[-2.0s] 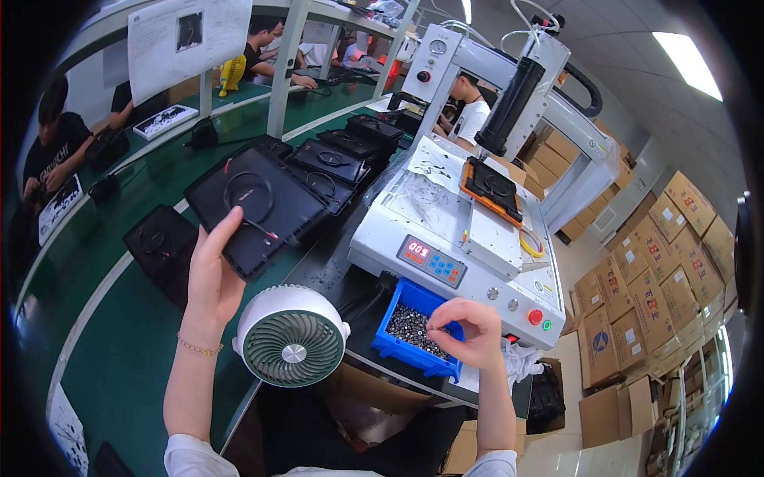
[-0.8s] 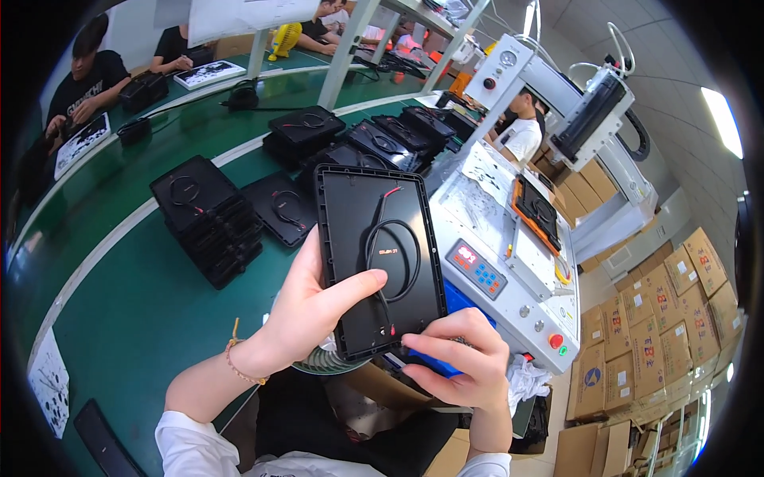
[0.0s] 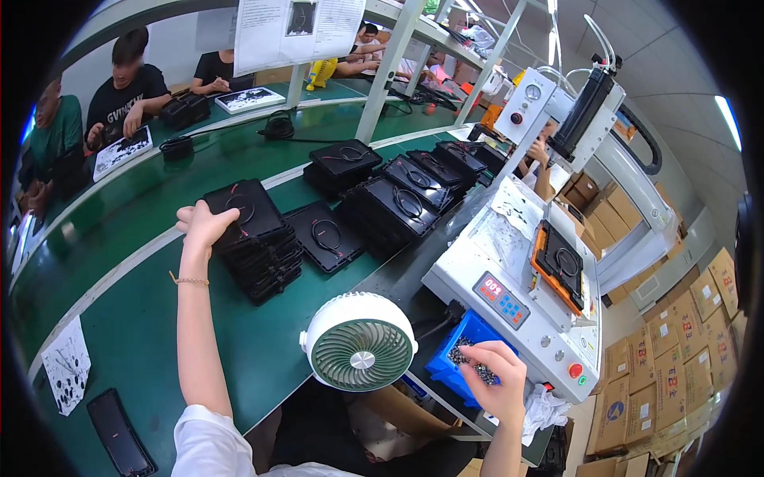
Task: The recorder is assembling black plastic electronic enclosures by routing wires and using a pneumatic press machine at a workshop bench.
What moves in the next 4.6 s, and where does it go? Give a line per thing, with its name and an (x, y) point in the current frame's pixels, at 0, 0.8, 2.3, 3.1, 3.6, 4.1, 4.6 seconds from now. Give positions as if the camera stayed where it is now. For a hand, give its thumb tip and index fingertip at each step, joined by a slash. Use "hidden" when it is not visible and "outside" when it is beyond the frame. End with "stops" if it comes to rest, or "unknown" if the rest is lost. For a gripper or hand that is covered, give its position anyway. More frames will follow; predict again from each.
black enclosure panel with coiled wire: (325, 236) (329, 236) (434, 283) (426, 284) (419, 281) (244, 202) (250, 212)
left hand: (239, 214)/(209, 207) (331, 247)/(326, 266) (427, 310)/(403, 234) (425, 306)/(401, 243) (416, 295)/(391, 237) (232, 196)/(220, 179) (247, 197)/(234, 183)
right hand: (464, 366)/(465, 351) (462, 373)/(460, 365) (445, 374)/(449, 364) (438, 373)/(443, 359) (440, 370)/(446, 355) (477, 363)/(482, 357) (487, 362)/(485, 356)

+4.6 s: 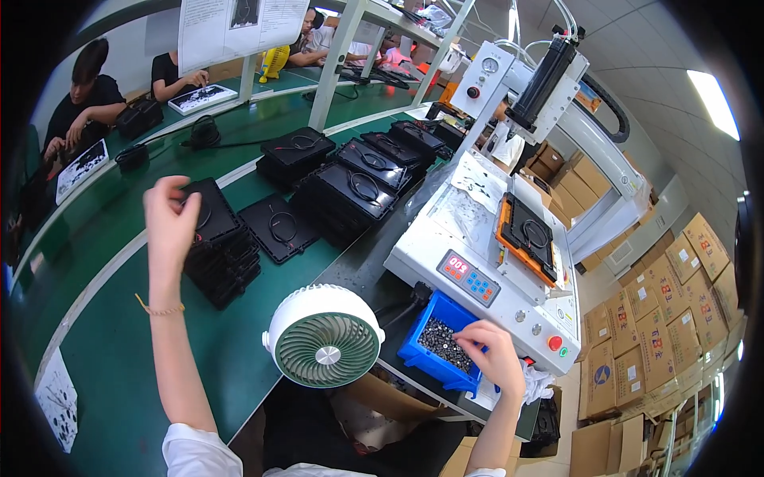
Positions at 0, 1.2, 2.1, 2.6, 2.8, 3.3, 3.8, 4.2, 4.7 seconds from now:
black enclosure panel with coiled wire: (279, 227) (297, 234) (356, 199) (425, 249) (426, 256) (422, 265) (289, 172) (191, 204) (110, 232)
left hand: (197, 200)/(182, 187) (297, 243)/(271, 216) (306, 213)/(309, 207) (383, 301)/(378, 262) (390, 314)/(387, 277) (393, 317)/(392, 284) (290, 211)/(239, 140) (185, 214)/(176, 197) (155, 207)/(136, 208)
right hand: (461, 343)/(458, 336) (457, 343)/(457, 337) (474, 346)/(477, 336) (444, 338)/(443, 328) (437, 346)/(435, 332) (437, 348)/(435, 339) (453, 355)/(464, 333) (433, 354)/(439, 333) (373, 239)/(354, 230)

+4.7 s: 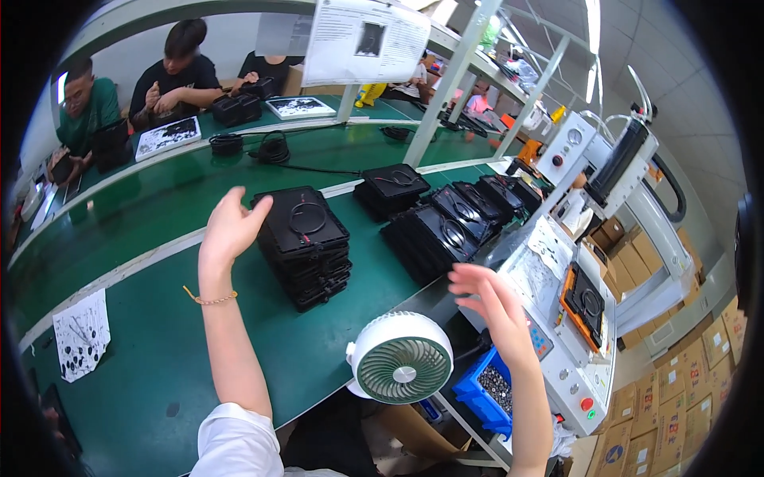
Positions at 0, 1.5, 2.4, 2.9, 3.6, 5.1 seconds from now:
black enclosure panel with coiled wire: (395, 181) (395, 181) (367, 187) (336, 201) (344, 211) (382, 239)
stack of black enclosure panels: (389, 196) (389, 196) (361, 202) (337, 216) (337, 228) (391, 255)
left hand: (267, 201)/(242, 195) (134, 183)/(154, 195) (281, 158)/(299, 173) (287, 170)/(302, 174) (336, 229)/(333, 253) (345, 223)/(344, 234)
right hand: (473, 284)/(456, 273) (345, 229)/(366, 223) (321, 264)/(339, 257) (316, 267)/(313, 262) (330, 176)/(346, 198) (486, 390)/(485, 383)

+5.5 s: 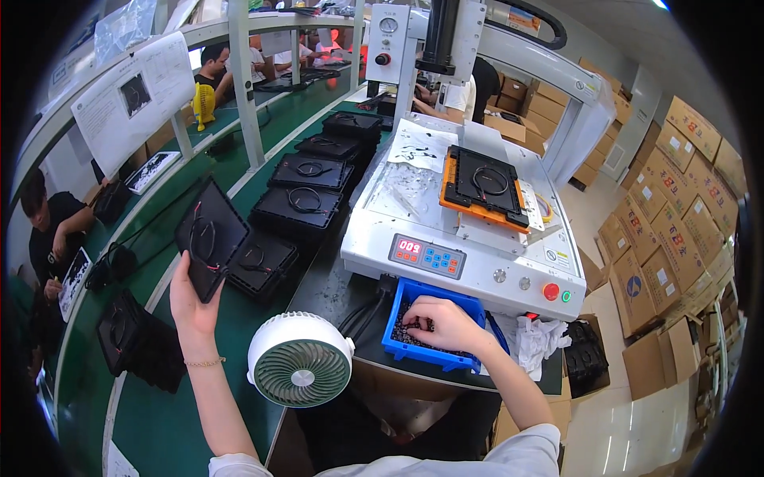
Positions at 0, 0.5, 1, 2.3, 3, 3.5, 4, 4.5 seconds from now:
black enclosure panel with coiled wire: (211, 236) (242, 248) (262, 277) (281, 267) (156, 282) (184, 317) (196, 330) (196, 330)
left hand: (185, 254)/(196, 242) (220, 254)/(238, 243) (281, 280)/(278, 258) (291, 268)/(285, 249) (184, 267)/(170, 265) (203, 309)/(171, 308) (221, 324)/(196, 312) (231, 273)/(236, 293)
right hand: (411, 332)/(410, 324) (409, 331)/(407, 324) (401, 332)/(396, 324) (361, 341)/(349, 326) (427, 317)/(424, 304) (455, 317)/(454, 308) (444, 330)/(438, 321) (430, 328)/(431, 324)

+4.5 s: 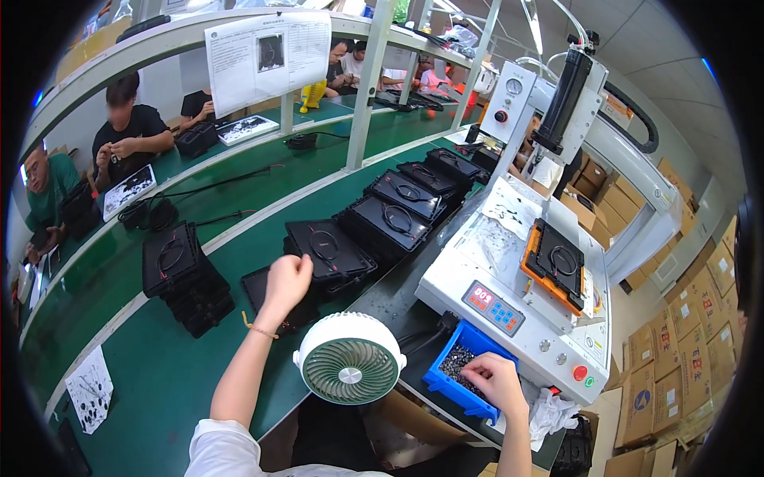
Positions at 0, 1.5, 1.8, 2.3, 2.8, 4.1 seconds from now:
black enclosure panel with coiled wire: (328, 249) (363, 282) (263, 278) (278, 301) stops
left hand: (307, 255)/(302, 275) (328, 317)/(334, 258) (244, 300)/(249, 278) (260, 317)/(261, 301) (260, 304)/(248, 306) (293, 339)/(289, 330)
right hand: (467, 372)/(469, 368) (422, 363)/(424, 343) (493, 377)/(498, 365) (508, 387)/(509, 379) (469, 388)/(470, 379) (469, 385)/(469, 379)

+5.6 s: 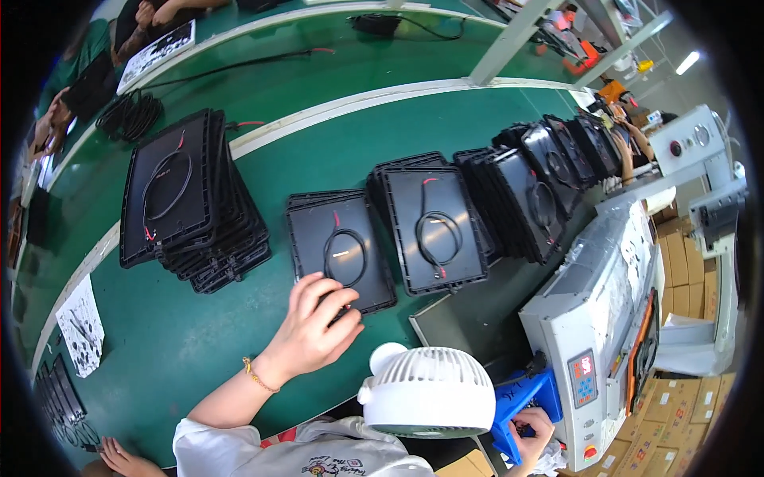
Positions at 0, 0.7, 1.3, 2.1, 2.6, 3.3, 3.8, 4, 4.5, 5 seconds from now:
black enclosure panel with coiled wire: (434, 228) (450, 237) (486, 264) (505, 349) (509, 375) (365, 368) (402, 359) (472, 424) stops
black enclosure panel with coiled wire: hidden hidden hidden hidden hidden (428, 212) (428, 212) (428, 212) (425, 210) (452, 215)
left hand: (353, 329)/(352, 318) (389, 236)/(375, 209) (395, 221)/(402, 214) (439, 300)/(408, 214) (430, 287)/(412, 224) (304, 259)/(283, 219) (315, 254)/(260, 212) (332, 240)/(295, 224) (394, 212)/(370, 235) (390, 213)/(413, 186)
right hand: (508, 423)/(515, 417) (515, 417)/(521, 414) (538, 427)/(545, 423) (461, 370)/(465, 361) (462, 367)/(464, 358) (546, 392)/(564, 386) (537, 416)/(539, 408) (512, 425)/(515, 412) (504, 422)/(503, 413) (499, 421)/(501, 416)

